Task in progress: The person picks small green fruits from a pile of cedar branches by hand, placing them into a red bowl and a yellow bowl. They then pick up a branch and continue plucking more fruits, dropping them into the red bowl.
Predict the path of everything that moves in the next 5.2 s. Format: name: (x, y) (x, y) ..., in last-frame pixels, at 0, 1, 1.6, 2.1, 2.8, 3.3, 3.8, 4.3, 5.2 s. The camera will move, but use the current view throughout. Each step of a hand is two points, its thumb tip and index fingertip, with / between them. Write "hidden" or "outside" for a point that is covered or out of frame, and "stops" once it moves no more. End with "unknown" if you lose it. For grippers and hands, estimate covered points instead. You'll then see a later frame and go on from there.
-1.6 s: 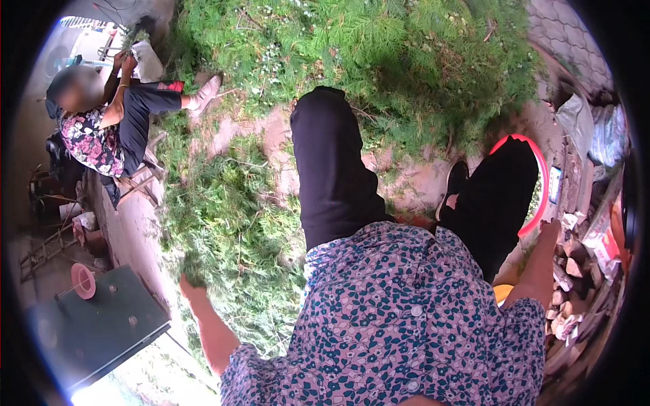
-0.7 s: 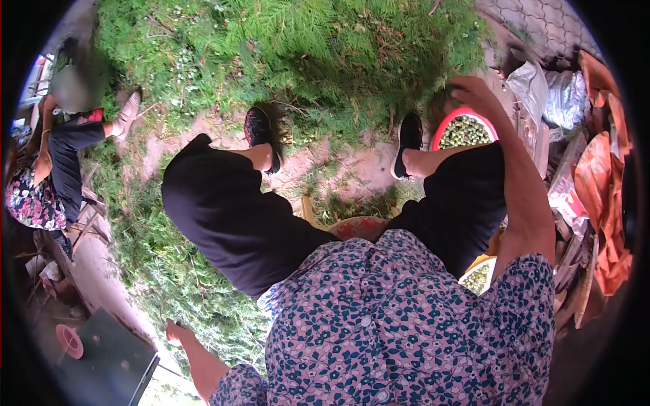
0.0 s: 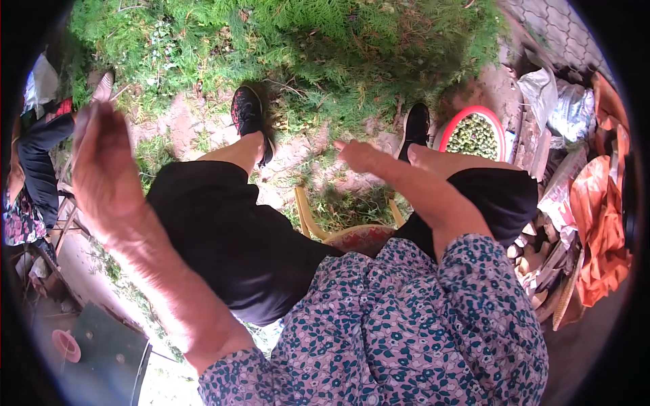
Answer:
small cedar twig with fruit: hidden (322, 107) (328, 77) hidden hidden hidden hidden hidden hidden
handful of small green fruits: hidden hidden hidden hidden hidden (323, 156) (346, 124) (348, 105) (469, 132)
left hand: (91, 134)/(89, 119) (254, 61)/(260, 44) (287, 67)/(287, 65) (110, 67)/(123, 47) (104, 76)/(108, 70) (137, 45)/(146, 32) (157, 27)/(172, 15) (317, 18)/(333, 39) outside
right hand: (350, 159)/(338, 151) (332, 106)/(324, 101) (331, 73)/(323, 68) (283, 184)/(278, 184) (301, 159)/(300, 157) (322, 151)/(323, 150) (344, 124)/(344, 116) (359, 96)/(349, 95) (466, 134)/(464, 127)

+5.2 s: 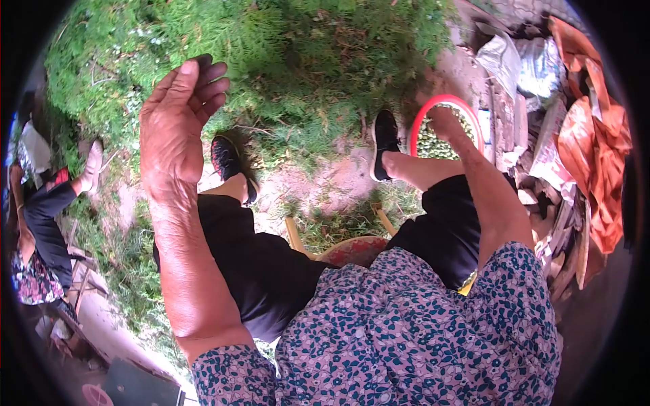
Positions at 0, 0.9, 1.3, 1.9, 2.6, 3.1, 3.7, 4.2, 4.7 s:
thin-stemmed cedar branch: (286, 137) (286, 137) (286, 137) (288, 125) (310, 137) (318, 141) (328, 196) (329, 220) hidden
left hand: (191, 64)/(207, 63) (105, 133)/(119, 118) (105, 138)/(119, 120) (109, 125)/(123, 109) (132, 109)/(143, 99) (250, 151)/(261, 151) (319, 218)/(305, 192) (339, 240)/(305, 200) (224, 216)/(227, 196)
right hand: (429, 127)/(426, 121) (268, 153)/(292, 132) (258, 154)/(272, 129) (274, 127)/(278, 125) (307, 126)/(301, 125) (346, 127)/(335, 119) (344, 197)/(330, 185) (333, 232)/(336, 219) (359, 163)/(361, 156)

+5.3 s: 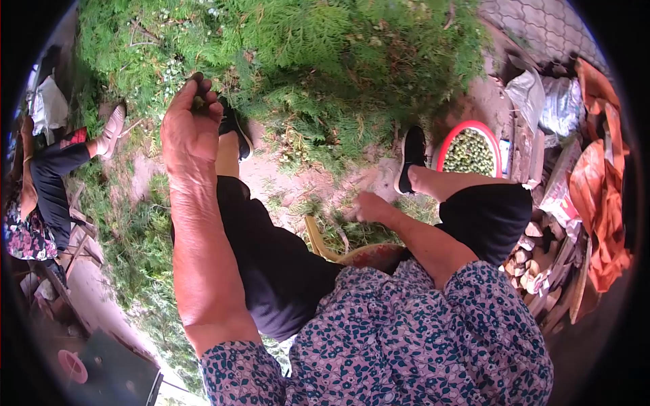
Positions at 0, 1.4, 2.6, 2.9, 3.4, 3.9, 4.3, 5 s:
small green cedar fruits: (200, 101) (187, 90) (178, 94) (186, 97) (191, 90) (219, 73) (310, 68) (459, 137)
left hand: (190, 85)/(198, 78) (172, 78)/(183, 64) (163, 83)/(179, 69) (171, 79)/(186, 67) (182, 71)/(194, 60) (206, 55)/(227, 54) (290, 37)/(321, 59) (285, 44)/(297, 56)
right hand: (360, 210)/(356, 206) (302, 160)/(298, 158) (315, 160)/(302, 148) (302, 155)/(298, 148) (301, 151)/(301, 149) (370, 106)/(370, 92) (356, 77)/(346, 76) (448, 137)/(450, 132)

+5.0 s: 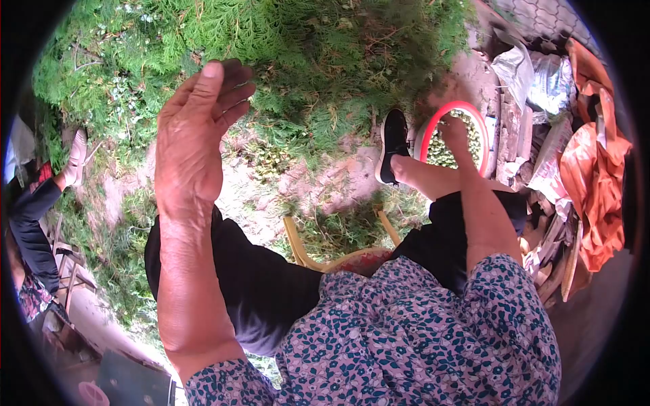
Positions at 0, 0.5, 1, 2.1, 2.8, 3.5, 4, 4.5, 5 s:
small green cedar sprig: hidden hidden hidden hidden hidden hidden (294, 164) (283, 155) (266, 121)
left hand: (211, 61)/(235, 67) (160, 65)/(193, 65) (162, 72)/(190, 67) (168, 73)/(197, 65) (152, 74)/(183, 63) (134, 88)/(165, 71) (132, 84)/(165, 62) (191, 97)/(194, 91) (259, 117)/(261, 114)
right hand: (432, 124)/(435, 118) (307, 154)/(300, 135) (322, 152)/(321, 148) (332, 166)/(330, 161) (306, 178)/(302, 171) (291, 163)/(281, 146) (297, 168)/(295, 164) (296, 158)/(290, 153) (289, 125)/(283, 111)

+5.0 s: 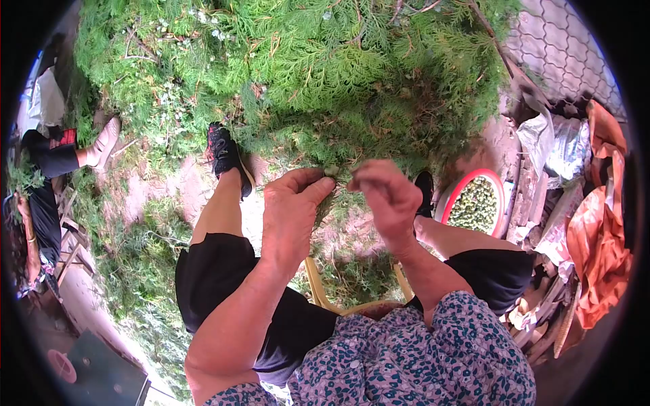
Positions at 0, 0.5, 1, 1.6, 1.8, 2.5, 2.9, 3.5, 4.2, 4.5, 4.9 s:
clump of cedar bits and fruits: (300, 201) (300, 201) (300, 201) (300, 201) (300, 201) (299, 195) (299, 195) (308, 193) (310, 182) (215, 197) (145, 186)
left hand: (330, 180)/(328, 175) (375, 256)/(379, 245) (391, 302)/(402, 277) (291, 235)/(263, 213) (287, 230)/(274, 200) (303, 213)/(288, 187) (302, 205)/(293, 188) (294, 179)/(307, 176) (277, 160)/(298, 151) (159, 172)/(194, 148) (115, 167)/(130, 135)
right hand: (355, 193)/(355, 182) (380, 181)/(373, 176) (419, 190)/(419, 184) (330, 194)/(316, 173) (331, 195)/(319, 177) (314, 204)/(307, 187) (300, 206)/(297, 188) (309, 210)/(310, 178) (364, 177)/(362, 155) (350, 198)/(346, 186) (308, 219)/(304, 213)

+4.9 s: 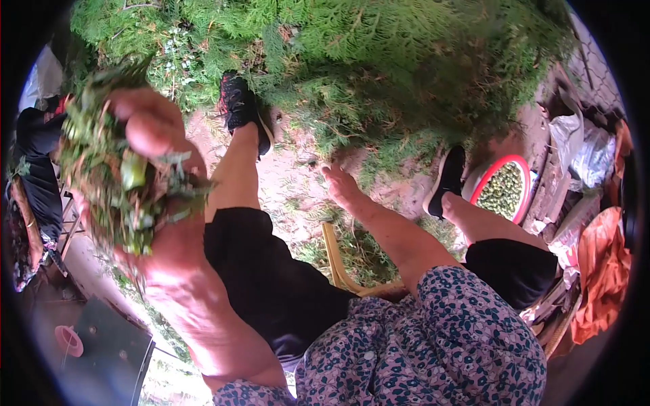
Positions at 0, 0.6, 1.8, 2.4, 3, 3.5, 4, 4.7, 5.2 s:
clump of cedar bits and fruits: (122, 167) (99, 203) (98, 219) (108, 202) (115, 192) (124, 194) (129, 191) (140, 176) (151, 158)
left hand: (74, 147)/(94, 92) (56, 188)/(88, 120) (71, 184)/(80, 154) (71, 234)/(85, 141) (74, 200)/(97, 128) (80, 199)/(91, 131) (78, 197)/(94, 123) (90, 163)/(112, 88) (98, 162)/(142, 73)
right hand: (330, 182)/(326, 176) (307, 162)/(305, 160) (316, 146)/(314, 142) (342, 143)/(343, 137) (348, 153)/(349, 144) (349, 159)/(348, 154) (343, 171)/(343, 164) (373, 198)/(367, 171) (387, 205)/(376, 176)

